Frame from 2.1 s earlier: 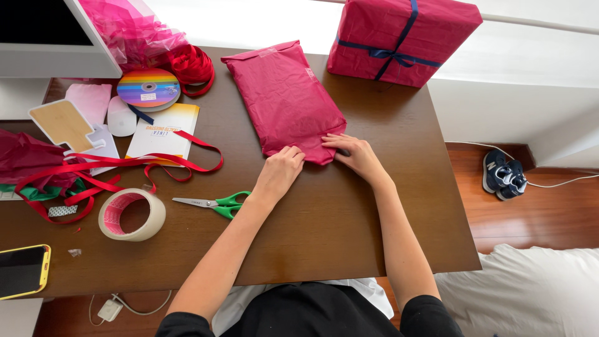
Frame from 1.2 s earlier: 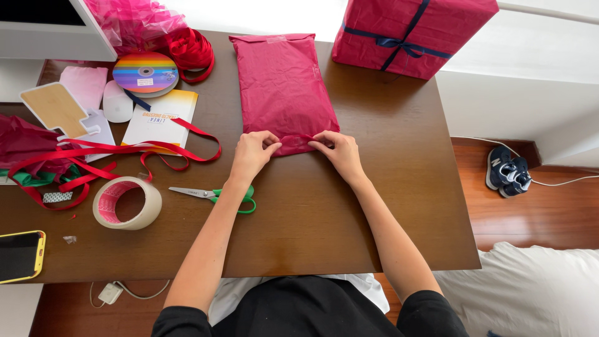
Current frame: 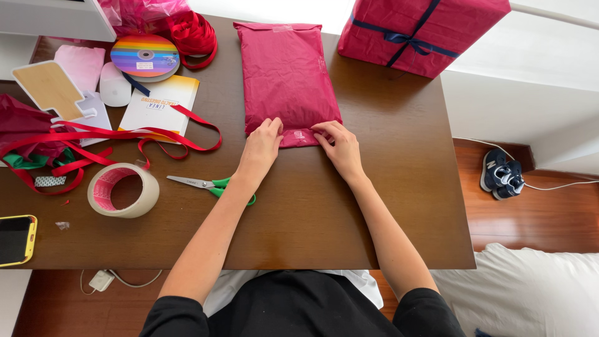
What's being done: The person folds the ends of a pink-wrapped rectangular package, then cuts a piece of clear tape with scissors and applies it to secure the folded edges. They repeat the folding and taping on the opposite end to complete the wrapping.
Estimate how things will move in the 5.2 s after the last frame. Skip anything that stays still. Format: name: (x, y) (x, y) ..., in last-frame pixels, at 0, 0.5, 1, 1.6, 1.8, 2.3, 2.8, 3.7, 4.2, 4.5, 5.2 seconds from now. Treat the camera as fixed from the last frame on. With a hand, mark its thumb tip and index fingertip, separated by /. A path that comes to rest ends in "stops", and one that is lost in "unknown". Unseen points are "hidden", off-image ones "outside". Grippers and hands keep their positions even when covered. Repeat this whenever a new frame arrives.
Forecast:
left hand: (282, 135)/(278, 130) (282, 135)/(279, 131) (280, 133)/(278, 131) (276, 134)/(272, 130) (273, 140)/(270, 133) (270, 144)/(276, 138) (278, 167)/(289, 142) (263, 167)/(267, 148) (253, 152)/(254, 135) (285, 148)/(286, 138) (277, 141)/(271, 138)
right hand: (316, 136)/(314, 128) (319, 148)/(299, 133) (305, 160)/(287, 139) (311, 168)/(295, 139) (313, 169)/(294, 139) (319, 169)/(295, 141) (320, 166)/(296, 141) (341, 162)/(325, 139) (340, 161)/(324, 139) (332, 155)/(323, 141) (324, 145)/(320, 136)

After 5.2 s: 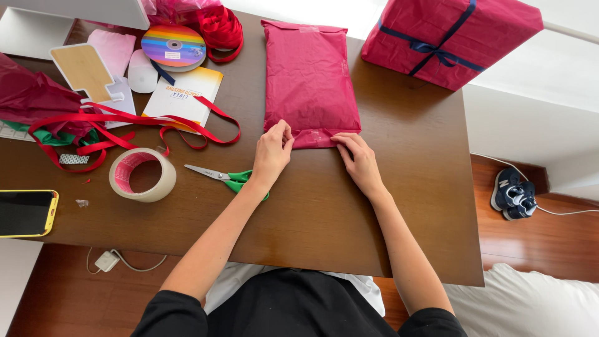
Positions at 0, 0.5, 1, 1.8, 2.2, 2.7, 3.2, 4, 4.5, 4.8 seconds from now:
left hand: (292, 139)/(286, 136) (291, 139)/(289, 137) (308, 159)/(313, 139) (319, 175)/(317, 143) (310, 167)/(309, 150) (302, 156)/(301, 149) (290, 146)/(299, 134) (285, 119)/(281, 116) (283, 115)/(275, 114) (269, 131)/(262, 122)
right hand: (338, 147)/(335, 138) (336, 147)/(329, 137) (336, 149)/(329, 139) (329, 154)/(328, 140) (330, 152)/(330, 145) (330, 154)/(332, 147) (331, 151)/(328, 137) (335, 129)/(339, 122) (347, 122)/(352, 120) (347, 122)/(350, 124)

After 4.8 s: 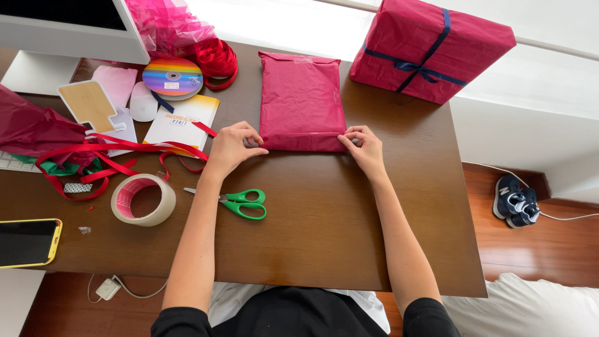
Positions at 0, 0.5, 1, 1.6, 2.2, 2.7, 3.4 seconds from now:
left hand: (266, 149)/(259, 141) (260, 149)/(256, 142) (259, 148)/(255, 143) (285, 132)/(279, 130) (282, 128)/(278, 127) (283, 128)/(278, 128) (289, 143)/(296, 133)
right hand: (340, 138)/(343, 139) (341, 136)/(343, 137) (340, 135)/(343, 139) (345, 137)/(347, 137) (347, 147)/(352, 143) (336, 139)/(340, 133) (317, 149)/(312, 130)

